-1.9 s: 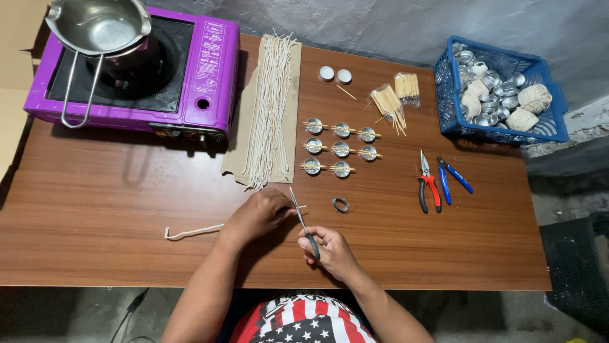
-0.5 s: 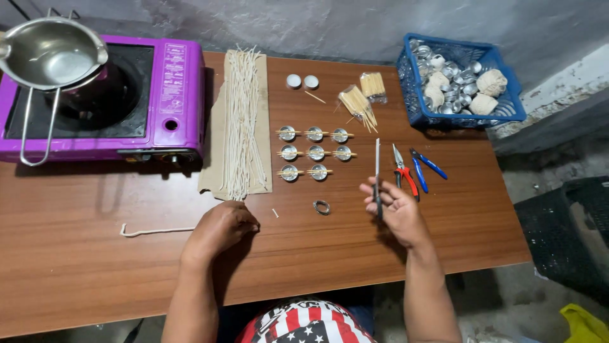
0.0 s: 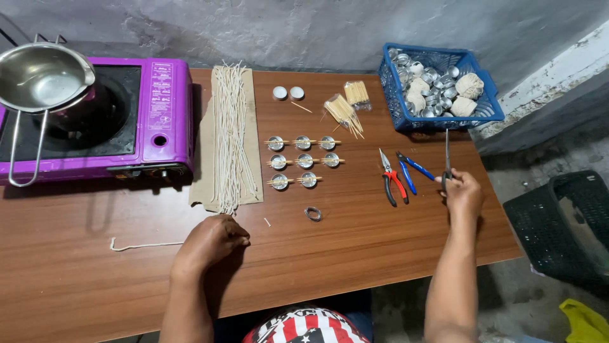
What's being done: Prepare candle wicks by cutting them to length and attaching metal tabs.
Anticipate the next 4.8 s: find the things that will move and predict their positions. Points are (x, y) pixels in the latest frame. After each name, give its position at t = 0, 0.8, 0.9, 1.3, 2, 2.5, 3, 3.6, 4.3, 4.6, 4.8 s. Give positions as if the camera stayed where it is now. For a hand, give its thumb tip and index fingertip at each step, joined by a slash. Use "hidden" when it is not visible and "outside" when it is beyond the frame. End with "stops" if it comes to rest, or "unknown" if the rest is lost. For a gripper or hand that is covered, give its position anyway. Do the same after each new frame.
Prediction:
black-handled scissors: (447, 166) (452, 174) stops
left hand: (245, 242)/(248, 237) (258, 227)/(255, 222) (259, 227)/(257, 222) (261, 224)/(258, 226) (270, 228)/(268, 225) (274, 225)/(276, 222) (265, 228)/(272, 219) stops
right hand: (441, 180)/(448, 172) (455, 188)/(458, 180) (456, 188)/(457, 183) (459, 190)/(452, 186) (405, 181)/(403, 175) (365, 142)/(364, 141) (350, 127)/(352, 127) (354, 127)/(354, 129) (358, 124)/(358, 132) (355, 121)/(354, 127) (356, 121)/(354, 129)

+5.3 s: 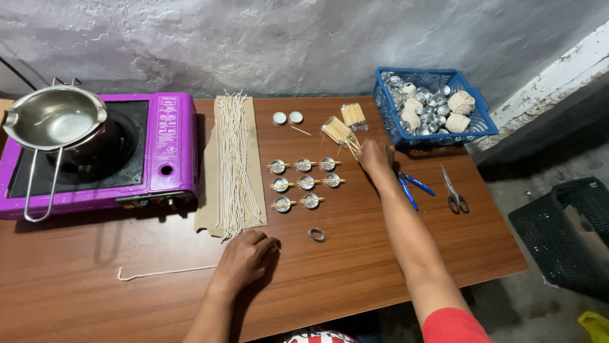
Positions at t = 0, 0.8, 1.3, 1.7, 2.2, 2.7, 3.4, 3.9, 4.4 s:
pair of wooden toothpicks: (356, 146) (296, 241) (298, 249) (299, 250) (297, 249) (295, 247) (301, 247) (292, 231) (292, 233)
left hand: (271, 250)/(274, 242) (290, 243)/(290, 234) (294, 246)/(293, 242) (290, 243)/(290, 238) (290, 244)/(290, 239) (290, 245)/(286, 237) (294, 251)/(297, 247) (288, 236)/(287, 233) (288, 237)/(287, 235)
right hand: (367, 153)/(364, 162) (304, 251)/(302, 241) (298, 255)/(300, 246) (297, 260)/(297, 248) (301, 257)/(300, 251) (303, 252)/(302, 248) (310, 250)/(307, 246) (337, 220)/(332, 216) (326, 238)/(321, 232)

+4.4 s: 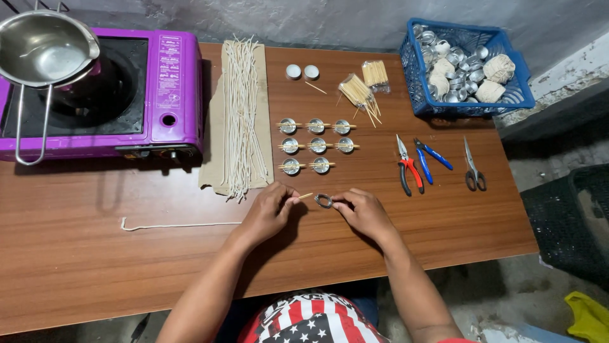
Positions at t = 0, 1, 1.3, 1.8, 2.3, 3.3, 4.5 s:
small coil of metal wire: (324, 201) (323, 219) (323, 215) (318, 225) (313, 220) (316, 226) hidden
pair of wooden toothpicks: (302, 197) (301, 197) (300, 197) (303, 197) (306, 201) (307, 202) (311, 214)
left hand: (297, 201)/(297, 199) (296, 200)/(296, 197) (296, 200)/(295, 197) (297, 201)/(297, 201) (299, 205)/(299, 204) (302, 204)/(302, 203) (303, 217)/(306, 217)
right hand: (336, 206)/(332, 199) (309, 226)/(326, 208) (314, 218)/(322, 209) (313, 212)/(310, 211) (307, 205)/(306, 206) (308, 208)/(306, 206) (312, 212)/(309, 212)

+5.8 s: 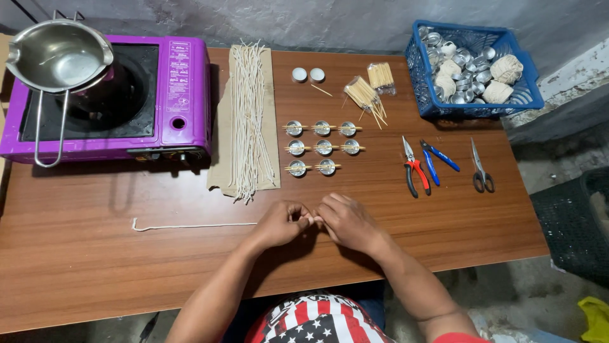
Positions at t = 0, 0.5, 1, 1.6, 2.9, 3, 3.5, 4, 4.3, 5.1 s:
pair of wooden toothpicks: (315, 219) (313, 204) (314, 205) (318, 221) (310, 205) (311, 211) (313, 219) (313, 202) stops
left hand: (309, 222)/(309, 224) (307, 206)/(309, 207) (309, 207)/(310, 206) (313, 225)/(315, 224) (304, 208)/(306, 207) (305, 215)/(308, 214) (309, 219)/(311, 220) (307, 207)/(309, 207) stops
right hand: (316, 217)/(324, 218) (314, 210)/(313, 208) (317, 211)/(315, 210) (319, 218)/(314, 220) (311, 208)/(311, 210) (311, 213)/(309, 214) (315, 217)/(320, 217) (316, 208)/(315, 207) stops

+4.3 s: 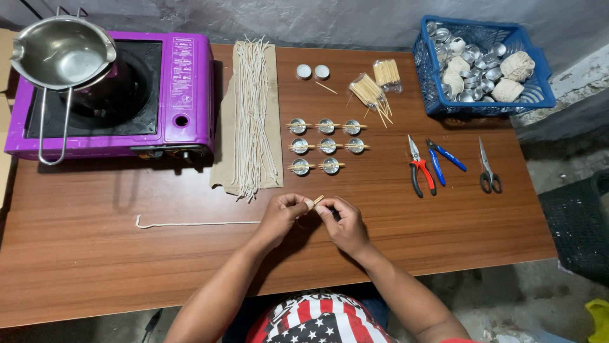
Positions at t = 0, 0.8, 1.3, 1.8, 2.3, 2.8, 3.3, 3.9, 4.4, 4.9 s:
blue-handled wire cutters: (440, 157) (440, 157) (440, 157) (440, 157) (441, 156) (436, 165) (328, 232) stops
small coil of metal wire: (334, 214) hidden hidden (329, 212) (329, 209) (328, 204) (326, 199) (327, 203) stops
right hand: (319, 207)/(317, 206) (320, 204)/(316, 204) (321, 205)/(317, 210) (428, 166)/(430, 161) (430, 166)/(449, 149) (444, 172)/(434, 160) (336, 228)/(317, 230) (329, 224)/(314, 226) stops

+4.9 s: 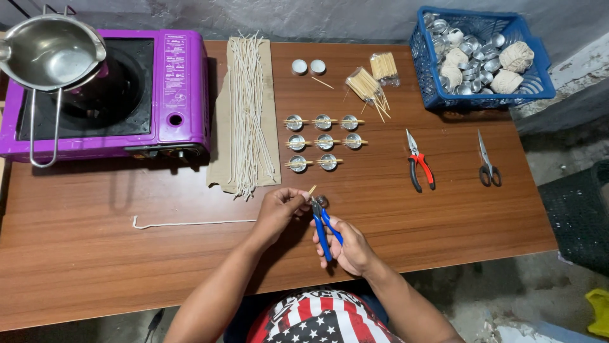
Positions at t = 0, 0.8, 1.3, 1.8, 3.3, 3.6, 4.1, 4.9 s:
blue-handled wire cutters: (324, 227) (424, 172) (454, 152) (453, 157) stops
right hand: (329, 221)/(314, 225) (425, 177)/(422, 158) (440, 157)/(465, 147) (433, 153)/(435, 146) (317, 198)/(314, 196) stops

